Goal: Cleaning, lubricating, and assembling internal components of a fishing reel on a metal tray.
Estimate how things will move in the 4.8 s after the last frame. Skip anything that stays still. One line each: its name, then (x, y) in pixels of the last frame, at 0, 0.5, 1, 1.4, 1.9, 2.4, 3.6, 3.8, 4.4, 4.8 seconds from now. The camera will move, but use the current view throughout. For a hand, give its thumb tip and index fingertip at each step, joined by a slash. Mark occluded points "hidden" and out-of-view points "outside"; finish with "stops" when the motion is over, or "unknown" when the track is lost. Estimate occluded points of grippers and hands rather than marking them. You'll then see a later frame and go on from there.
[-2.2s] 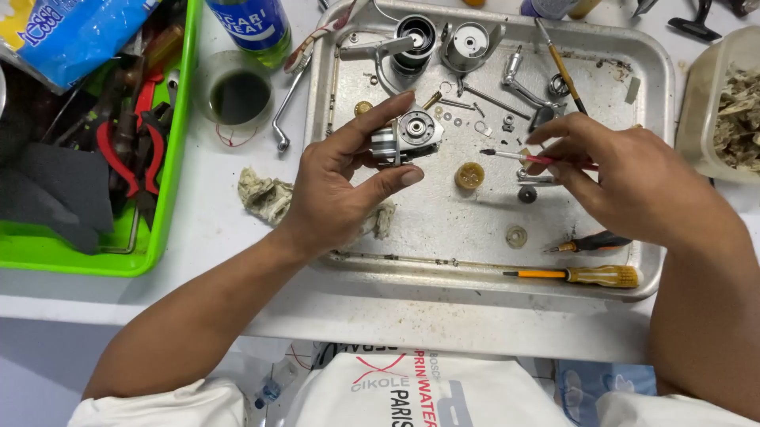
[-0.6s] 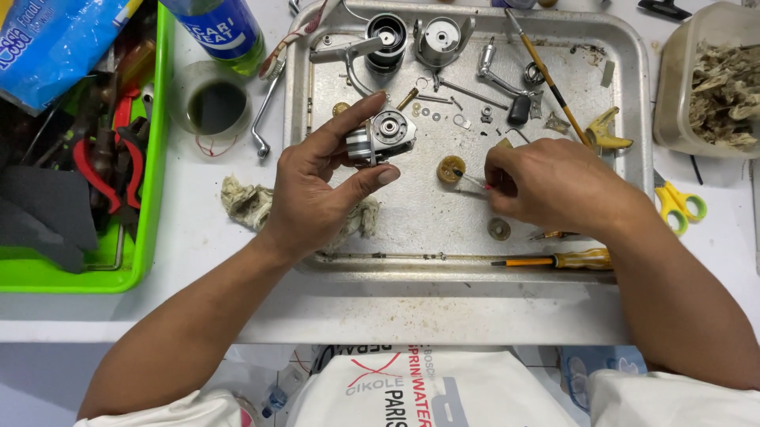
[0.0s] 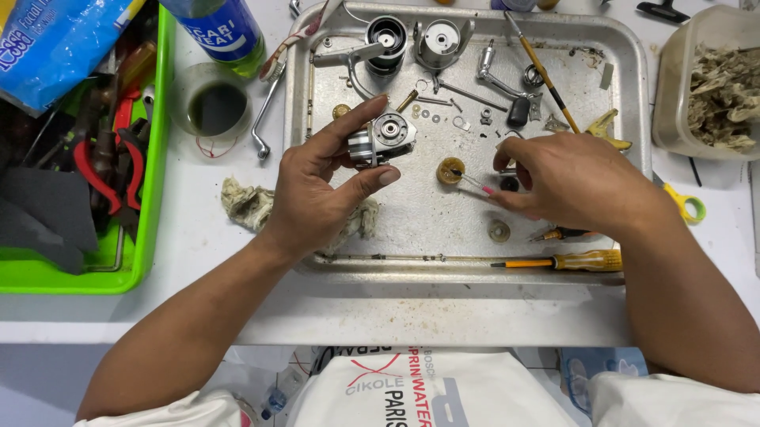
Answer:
silver fishing reel body: (382, 135) (377, 132) (348, 103) (328, 89) (330, 96) (284, 68) (322, 101) (339, 112) (381, 152) (395, 162)
crumpled stained tissue: (360, 221) (360, 221) (360, 221) (360, 221) (325, 224) (399, 126) (358, 197) (358, 197) (358, 197) hidden
left hand: (394, 173)/(379, 103) (391, 170)/(375, 96) (365, 143)/(335, 67) (350, 131)/(314, 49) (353, 137)/(317, 55) (315, 117)/(257, 29) (344, 149)/(304, 58) (356, 160)/(324, 71) (380, 186)/(388, 122) (383, 190)/(406, 139)
right hand: (487, 195)/(508, 176) (567, 118)/(575, 93) (585, 97)/(576, 98) (494, 155)/(470, 113) (359, 211)/(355, 211) (442, 107)/(434, 99) (528, 193)/(517, 182) (525, 193)/(518, 182) (512, 190)/(509, 182) (523, 180)/(511, 173)

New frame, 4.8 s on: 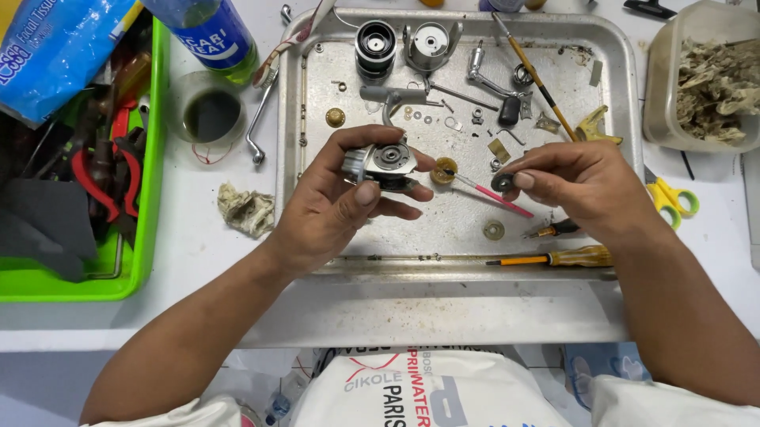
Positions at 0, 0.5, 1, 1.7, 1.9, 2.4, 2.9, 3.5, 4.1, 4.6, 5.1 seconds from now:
silver fishing reel body: (384, 164) (394, 194) (392, 196) (379, 180) (379, 179) (372, 174) (369, 168) (369, 169) (370, 172) (385, 184) (388, 187)
pink-handled brush: (488, 193) hidden hidden (480, 190) (482, 185) (508, 167) (486, 143) (487, 144) (493, 147) (520, 186) (515, 190)
small dark gear: (503, 183) (446, 202) (428, 204) (410, 184) (408, 183) (401, 177) (395, 170) (398, 171) (398, 172) (413, 186) (416, 190)
left hand: (372, 191)/(395, 141) (426, 228)/(431, 179) (425, 226)/(429, 182) (409, 207)/(415, 168) (408, 206)/(413, 168) (401, 198)/(405, 163) (393, 187)/(401, 157) (397, 190)/(403, 158) (398, 191)/(404, 160) (412, 208)/(419, 173) (415, 210)/(420, 175)
right hand: (514, 178)/(503, 172) (463, 197)/(450, 195) (442, 200)/(445, 206) (483, 199)/(501, 188) (487, 198)/(497, 191) (507, 153)/(484, 158) (474, 155)/(459, 155) (474, 157)/(460, 157) (470, 160)/(472, 154) (501, 193)/(486, 181) (490, 194)/(474, 186)

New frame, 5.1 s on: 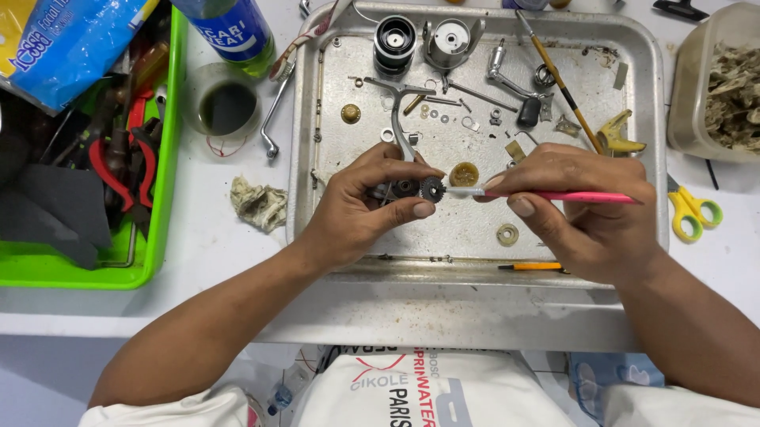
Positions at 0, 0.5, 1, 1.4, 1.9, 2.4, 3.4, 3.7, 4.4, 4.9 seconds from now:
silver fishing reel body: (404, 185) (405, 186) (408, 190) (407, 190) (405, 192) (408, 196) (407, 195) (405, 193) (414, 208) (409, 196)
pink-handled brush: (538, 195) (547, 195) (535, 211) (534, 213) (525, 222) (538, 208) (526, 234) (530, 231) (543, 234) (538, 236)
small dark gear: (432, 190) (435, 192) (438, 196) (436, 197) (438, 200) (437, 203) (435, 202) (435, 200) (442, 215) (436, 204)
left hand: (431, 210)/(437, 174) (434, 214)/(440, 177) (437, 218)/(442, 179) (435, 216)/(441, 181) (438, 219)/(439, 182) (435, 222)/(445, 185) (437, 221)/(440, 188) (434, 218)/(439, 185) (440, 233)/(451, 201) (435, 221)/(443, 186)
right hand: (510, 197)/(494, 188) (517, 195)/(503, 190) (504, 213)/(489, 201) (507, 213)/(489, 207) (494, 222)/(485, 218) (504, 208)/(492, 198) (490, 236)/(482, 218) (501, 230)/(489, 221) (503, 231)/(496, 225) (500, 235)/(495, 223)

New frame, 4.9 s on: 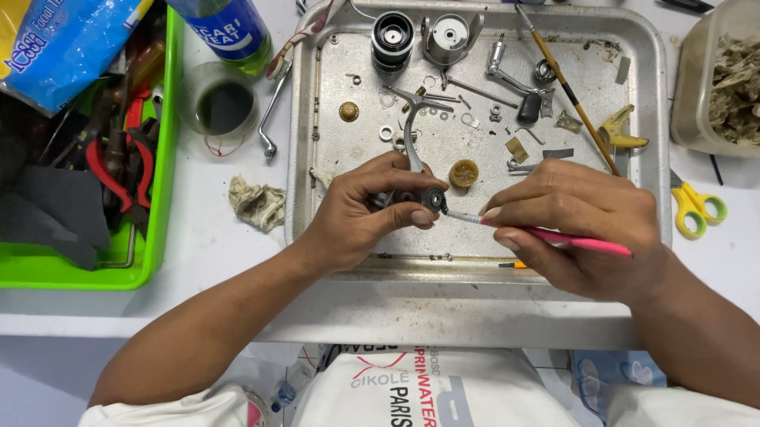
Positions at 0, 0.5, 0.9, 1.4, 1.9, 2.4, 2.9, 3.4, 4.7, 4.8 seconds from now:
silver fishing reel body: (406, 195) (405, 195) (406, 196) (408, 203) (402, 195) (399, 192) (410, 205) (399, 190) (380, 170) (380, 171)
pink-handled brush: (536, 234) (520, 251) (528, 258) (544, 205) (562, 224) (508, 263) (537, 222) (517, 260) (519, 158) (510, 170)
small dark gear: (433, 202) (431, 202) (432, 203) (438, 210) (429, 200) (424, 194) (436, 213) (426, 192) (405, 172) (405, 173)
left hand: (432, 219)/(440, 183) (433, 219)/(439, 190) (430, 220)/(438, 188) (432, 231)/(444, 191) (422, 215)/(439, 191) (417, 206)/(433, 186) (430, 231)/(443, 202) (418, 206)/(437, 185) (398, 191)/(413, 161) (398, 193)/(413, 162)
right hand: (496, 233)/(492, 221) (494, 244)/(475, 234) (502, 241)/(481, 245) (502, 210)/(498, 194) (519, 218)/(515, 206) (481, 253)/(478, 242) (494, 222)/(490, 212) (486, 242)/(473, 235) (536, 183)/(518, 172) (519, 197)/(514, 166)

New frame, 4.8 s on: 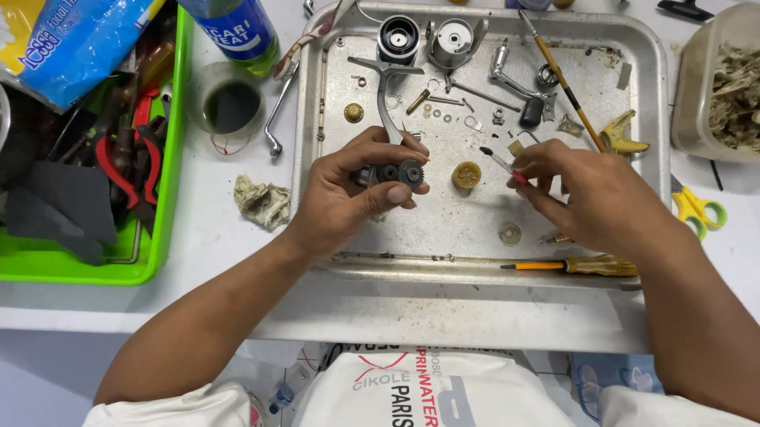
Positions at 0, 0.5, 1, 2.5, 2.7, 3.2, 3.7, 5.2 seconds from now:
silver fishing reel body: (386, 171) (382, 164) (406, 189) (402, 182) (403, 179) (405, 183) (408, 185) (425, 204)
pink-handled brush: (513, 173) (510, 193) (488, 191) stops
small dark gear: (411, 173) (406, 167) (431, 200) (452, 183) (449, 183) (442, 192) (442, 198) (449, 213)
left hand: (403, 192)/(418, 162) (396, 177)/(413, 157) (427, 218)/(441, 188) (409, 212)/(435, 140) (409, 211)/(431, 137) (415, 209)/(426, 134) (416, 211)/(431, 141) (440, 251)/(446, 180)
right hand: (522, 200)/(517, 168) (517, 206)/(513, 184) (497, 207)/(505, 167) (464, 194)/(452, 166) (459, 200)/(452, 166) (446, 209)/(449, 173) (438, 212)/(450, 172) (455, 217)/(465, 192)

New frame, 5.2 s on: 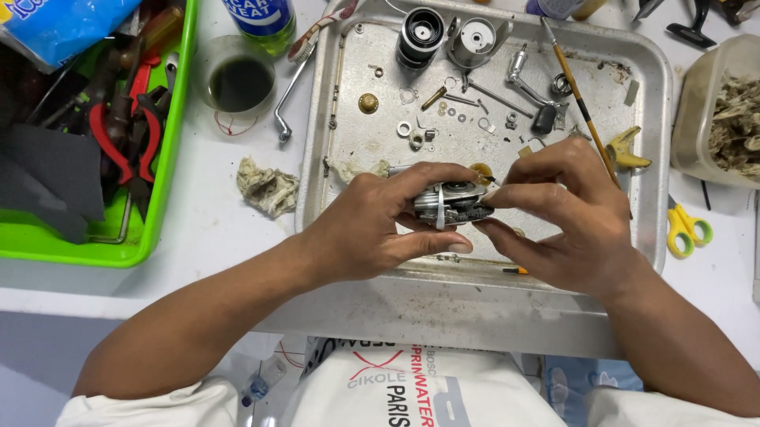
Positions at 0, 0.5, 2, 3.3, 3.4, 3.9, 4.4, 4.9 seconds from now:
silver fishing reel body: (449, 203) (449, 209) (450, 196) (452, 219) (452, 219) (453, 227) (453, 216) (432, 180)
pink-handled brush: (502, 189) (502, 189) (502, 189) (502, 189) (502, 189) (502, 189) (502, 189) (522, 196)
small dark gear: (471, 213) (472, 218) (465, 210) hidden hidden hidden (474, 234) (457, 198)
left hand: (462, 251)/(472, 180) (460, 255)/(475, 184) (458, 231)/(473, 172) (460, 251)/(482, 194) (460, 249)/(480, 193) (467, 259)/(478, 198) (466, 254)/(475, 185) (458, 227)/(458, 159)
right hand: (476, 218)/(490, 194) (479, 223)/(490, 207) (485, 198)/(487, 204) (476, 240)/(488, 214) (476, 239)/(489, 216) (481, 243)/(505, 236) (468, 244)/(505, 203) (529, 208)/(544, 198)

